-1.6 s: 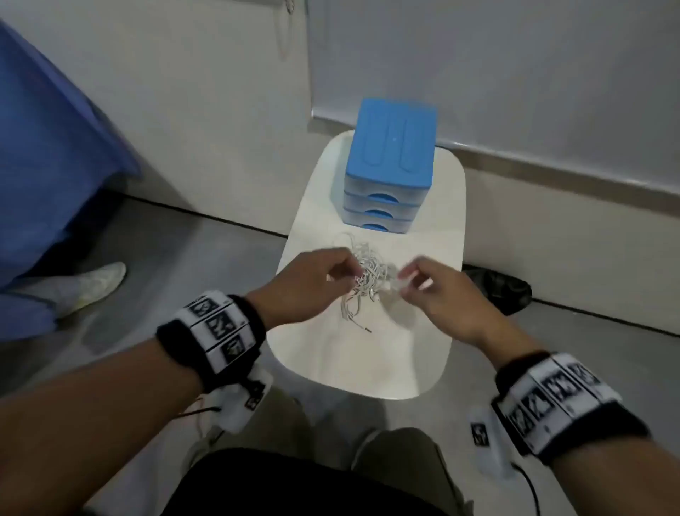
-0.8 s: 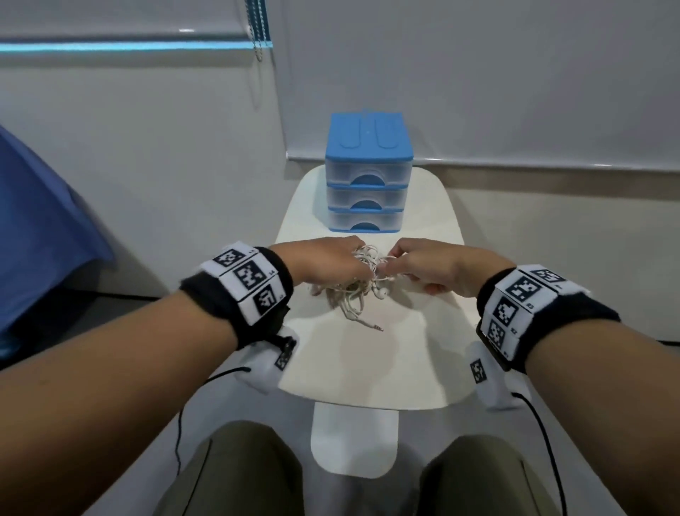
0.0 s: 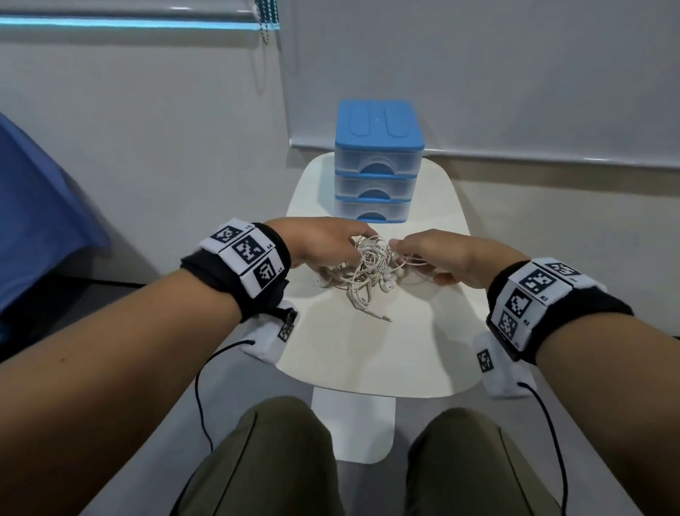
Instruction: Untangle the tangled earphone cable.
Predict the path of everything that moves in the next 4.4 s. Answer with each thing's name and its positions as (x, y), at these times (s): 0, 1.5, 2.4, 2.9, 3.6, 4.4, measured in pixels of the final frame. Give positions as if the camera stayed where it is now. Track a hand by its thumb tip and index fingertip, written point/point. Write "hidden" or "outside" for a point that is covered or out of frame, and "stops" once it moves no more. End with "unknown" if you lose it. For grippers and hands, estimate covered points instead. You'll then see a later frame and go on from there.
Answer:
tangled white earphones: (370, 266) (378, 249) (369, 242) (363, 249) (376, 238) (376, 245)
left hand: (356, 260)/(378, 242) (363, 248)/(360, 236) (367, 240)/(361, 218) (365, 256)/(364, 195) (371, 240)/(363, 225) (367, 247)/(369, 231)
right hand: (387, 243)/(401, 265) (427, 202)/(428, 196) (392, 238)/(382, 237) (393, 235)/(396, 243) (379, 267)/(393, 285) (399, 216)/(402, 219)

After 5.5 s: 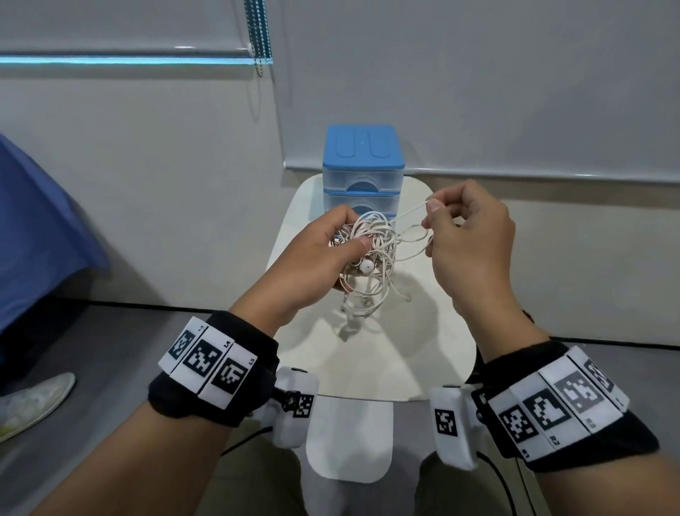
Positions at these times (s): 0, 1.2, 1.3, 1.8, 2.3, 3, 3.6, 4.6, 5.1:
tangled white earphones: (371, 255) (353, 241) (352, 244) (364, 249) (368, 246) (372, 247) (366, 263) (374, 267) (376, 258)
left hand: (367, 239)/(360, 242) (344, 228)/(347, 224) (343, 230)/(346, 227) (341, 257)/(360, 229) (348, 257)/(363, 220) (360, 237)/(366, 217) (371, 251)/(377, 234) (380, 251)/(370, 243) (379, 245)/(368, 237)
right hand: (437, 204)/(430, 207) (385, 249)/(384, 239) (378, 256)/(379, 249) (386, 255)/(389, 257) (397, 254)/(409, 244) (403, 251)/(417, 239) (373, 234)/(364, 234) (380, 197)/(378, 232) (459, 145)/(469, 170)

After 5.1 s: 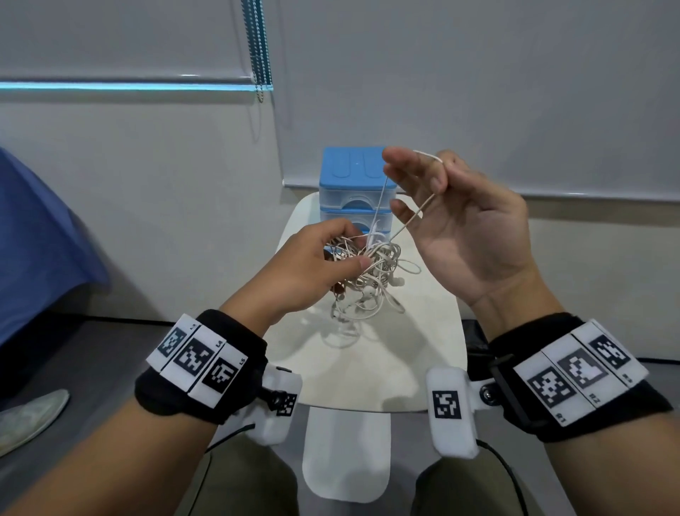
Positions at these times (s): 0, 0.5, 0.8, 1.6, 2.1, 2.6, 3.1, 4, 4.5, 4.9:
tangled white earphones: (368, 272) (354, 280) (351, 297) (352, 298) (356, 297) (356, 294) (356, 301) (360, 308) (360, 310) (366, 312)
left hand: (371, 260)/(361, 253) (376, 285)/(359, 264) (358, 285)/(353, 278) (359, 274)/(355, 277) (363, 273)/(358, 275) (361, 272)/(357, 272) (365, 270)/(347, 268) (364, 290)/(368, 292) (371, 293)/(368, 299) (367, 288)/(368, 291)
right hand: (440, 170)/(450, 192) (443, 168)/(432, 181) (425, 227)/(440, 215) (387, 273)/(386, 274) (378, 269)/(371, 268) (380, 266)/(374, 267) (386, 293)/(383, 275) (379, 294)/(393, 267) (376, 296)/(388, 269) (370, 268)/(370, 257)

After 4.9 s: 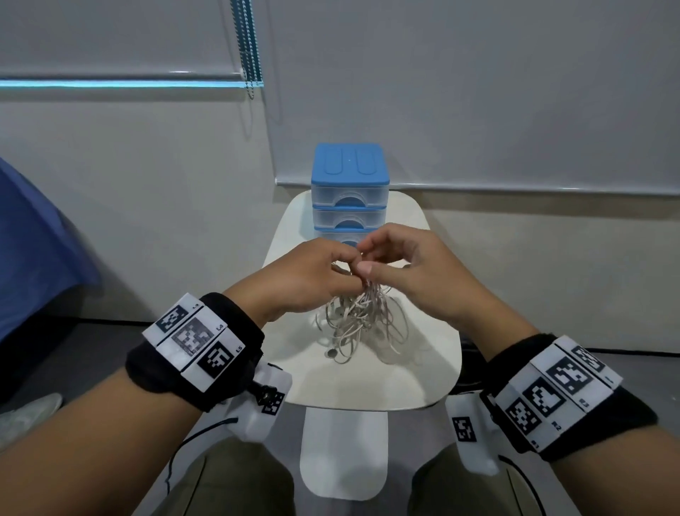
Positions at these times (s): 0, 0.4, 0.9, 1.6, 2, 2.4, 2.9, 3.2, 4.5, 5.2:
tangled white earphones: (359, 311) (352, 302) (357, 317) (358, 312) (343, 340) (345, 328) (345, 324) (351, 325) (354, 329) (342, 331)
left hand: (360, 286)/(360, 289) (368, 253)/(364, 261) (377, 287)/(371, 291) (378, 274)/(356, 284) (380, 299)/(354, 304) (366, 289)/(351, 299) (363, 280)/(359, 290) (350, 322)/(357, 290) (353, 310)/(362, 277) (349, 295)/(354, 272)
right hand: (362, 266)/(362, 254) (367, 276)/(369, 285) (389, 179)/(422, 211) (397, 191)/(397, 217) (401, 177)/(399, 207) (430, 198)/(445, 218) (359, 280)/(358, 279) (362, 273)/(370, 286) (380, 298)/(366, 294) (349, 314)/(356, 277)

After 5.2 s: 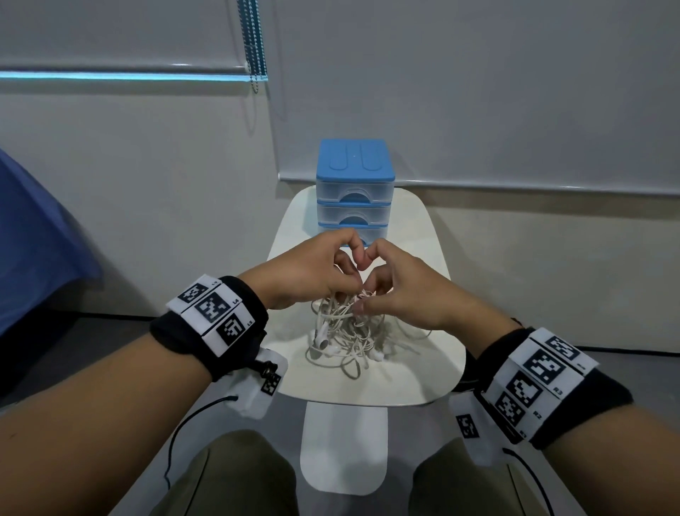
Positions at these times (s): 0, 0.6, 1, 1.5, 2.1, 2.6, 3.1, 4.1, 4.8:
tangled white earphones: (347, 327) (359, 315) (364, 310) (371, 309) (364, 290) (385, 295) (359, 299) (347, 298) (353, 304)
left hand: (354, 291)/(359, 268) (354, 295)/(352, 292) (357, 289)/(360, 285) (363, 287)/(364, 287) (365, 237)/(361, 243) (389, 294)/(382, 280) (350, 280)/(339, 276) (349, 285)/(344, 270) (366, 294)/(359, 279)
right hand: (354, 310)/(362, 273) (367, 293)/(375, 264) (375, 289)/(384, 262) (382, 290)/(387, 262) (363, 251)/(372, 270) (374, 199)/(396, 229) (399, 217)/(388, 165) (479, 182)/(500, 199) (367, 280)/(362, 279)

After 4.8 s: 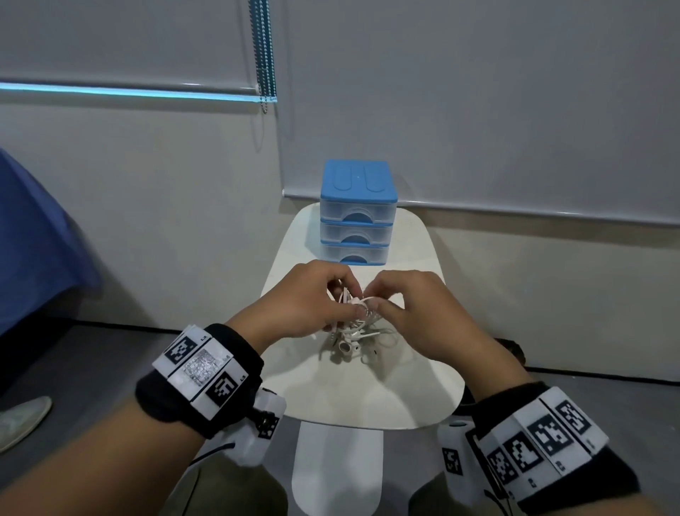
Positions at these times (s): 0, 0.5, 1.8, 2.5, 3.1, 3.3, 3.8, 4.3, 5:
tangled white earphones: (354, 323) (369, 314) (372, 321) (374, 331) (353, 318) (354, 322) (351, 328) (353, 326) (358, 335)
left hand: (367, 313)/(361, 299) (346, 298)/(356, 294) (375, 296)/(366, 295) (361, 302)/(359, 310) (335, 279)/(334, 291) (341, 281)/(336, 293) (347, 287)/(328, 303) (353, 281)/(334, 306) (370, 294)/(360, 290)
right hand: (369, 299)/(363, 299) (405, 285)/(400, 293) (394, 289)/(390, 273) (381, 249)/(405, 269) (430, 327)/(444, 336) (397, 245)/(416, 267) (494, 162)/(510, 192) (469, 266)/(490, 231) (385, 277)/(385, 283)

